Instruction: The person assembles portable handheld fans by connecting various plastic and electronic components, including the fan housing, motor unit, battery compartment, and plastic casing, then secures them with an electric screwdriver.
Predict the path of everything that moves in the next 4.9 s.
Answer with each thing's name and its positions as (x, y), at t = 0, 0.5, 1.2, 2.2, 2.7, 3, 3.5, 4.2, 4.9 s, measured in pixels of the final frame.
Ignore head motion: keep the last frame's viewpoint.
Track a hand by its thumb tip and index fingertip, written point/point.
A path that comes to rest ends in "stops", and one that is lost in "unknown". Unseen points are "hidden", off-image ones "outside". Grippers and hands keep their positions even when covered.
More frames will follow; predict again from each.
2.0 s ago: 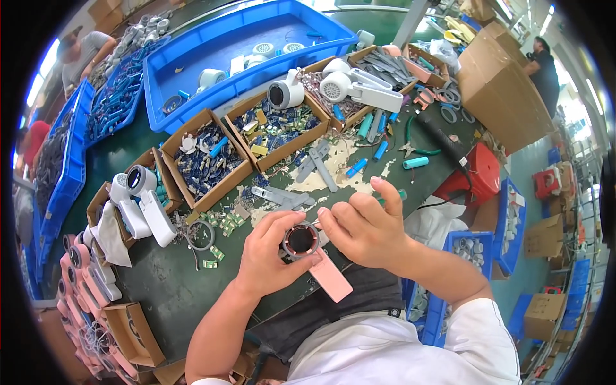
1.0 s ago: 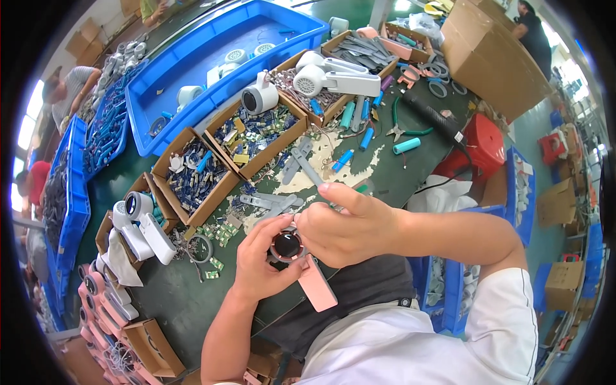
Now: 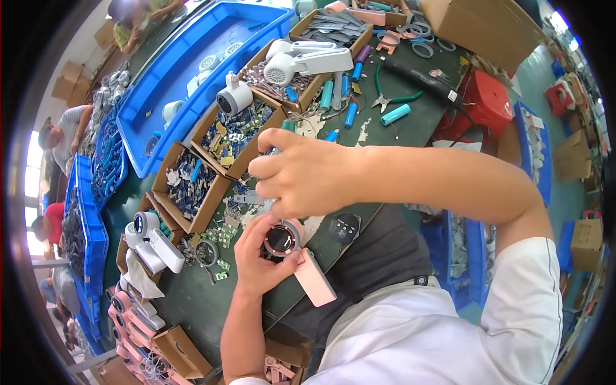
pink handheld fan: (300, 263) (300, 262) (306, 260) (310, 253) (307, 252) (307, 250) (307, 252) (303, 245) (300, 243)
green-handled screwdriver: (273, 183) (318, 178) (319, 191) (332, 181) (316, 252) (320, 251) (315, 257) stops
round black display cover: (280, 239) (279, 239) (283, 236) (288, 231) (297, 230) (291, 233) (291, 238) (285, 233) (286, 235)
left hand: (295, 251)/(278, 217) (297, 251)/(279, 214) (301, 247)/(280, 212) (305, 246)/(281, 208) (302, 244)/(281, 214) (298, 245)/(278, 216) (305, 246)/(278, 221) (300, 239)/(273, 220) (300, 240)/(272, 221)
right hand: (290, 206)/(298, 203) (313, 221)/(322, 219) (314, 227)/(322, 224) (320, 204)/(319, 201) (320, 259)/(306, 251) (327, 257)/(305, 254) (313, 263)/(300, 258) (319, 272)/(298, 254) (321, 270)/(297, 257)

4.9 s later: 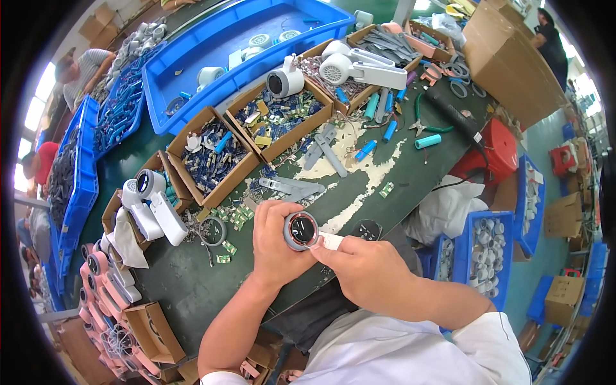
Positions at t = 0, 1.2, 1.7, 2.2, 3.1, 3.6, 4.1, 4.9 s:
green-handled screwdriver: (337, 255) (347, 240) (352, 225) (385, 167) (392, 169) stops
round black display cover: (302, 229) (301, 219) (351, 183) (400, 147) stops
small blue display circuit board: hidden hidden (299, 218) (295, 221) (286, 225) (301, 224) (317, 223) (307, 223)
left hand: (319, 236)/(299, 211) (316, 229)/(293, 205) (318, 230)/(291, 201) (316, 233)/(287, 199) (308, 236)/(272, 196) (319, 238)/(291, 199) (329, 240)/(310, 201) (323, 239)/(303, 200)
right hand: (340, 269)/(319, 252) (332, 237)/(320, 216) (341, 234)/(322, 214) (387, 175)/(381, 164) (333, 259)/(318, 236) (345, 258)/(337, 232) (378, 190)/(378, 169) (493, 121)/(494, 121)

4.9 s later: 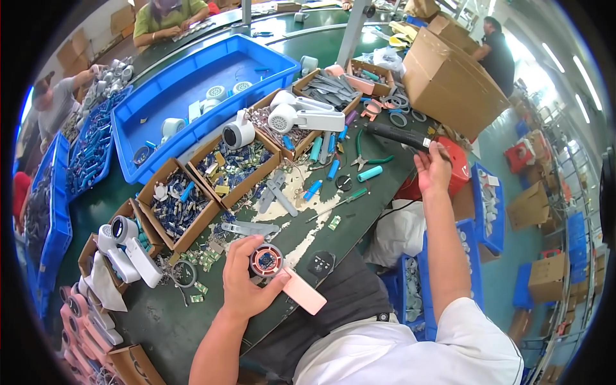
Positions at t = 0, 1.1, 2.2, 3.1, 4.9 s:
black electric screwdriver: (404, 138) (348, 201) (307, 238) (367, 228) (414, 169)
left hand: (283, 273)/(261, 241) (286, 272)/(267, 241) (288, 272)/(268, 241) (289, 273)/(264, 245) (278, 273)/(264, 259)
right hand: (432, 142)/(434, 142) (406, 201)/(315, 140) (280, 264)/(291, 203) (436, 235)/(391, 175) (400, 210)/(406, 203)

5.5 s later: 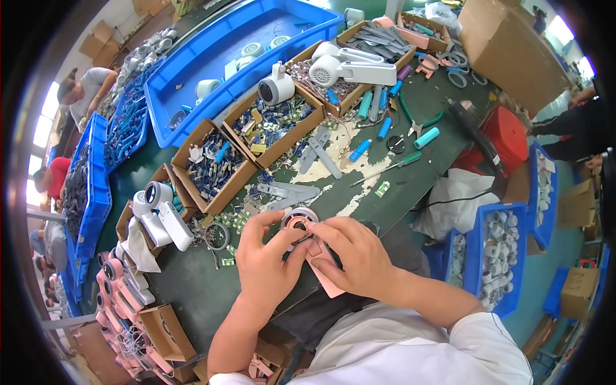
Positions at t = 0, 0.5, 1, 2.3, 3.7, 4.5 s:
pink handheld fan: (316, 252) (313, 253) (309, 255) (304, 258) (315, 253) (315, 255)
small blue display circuit board: (299, 228) (294, 233) (291, 242) (279, 236) hidden hidden
left hand: (304, 243)/(296, 235) (292, 237)/(289, 231) (305, 256)/(297, 245) (274, 234)/(275, 228) (242, 129)/(235, 121) (255, 201)/(249, 190)
right hand: (317, 257)/(316, 226) (307, 248)/(296, 223) (311, 247)/(305, 237) (293, 246)/(296, 231) (300, 241)/(300, 233) (297, 243)/(297, 234)

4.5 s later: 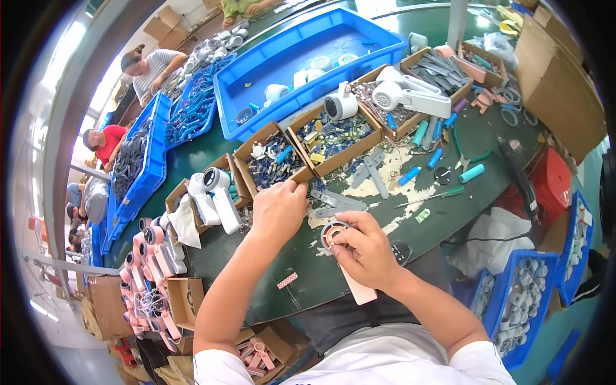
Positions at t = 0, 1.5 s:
left hand: (306, 203)/(304, 193) (311, 242)/(310, 228)

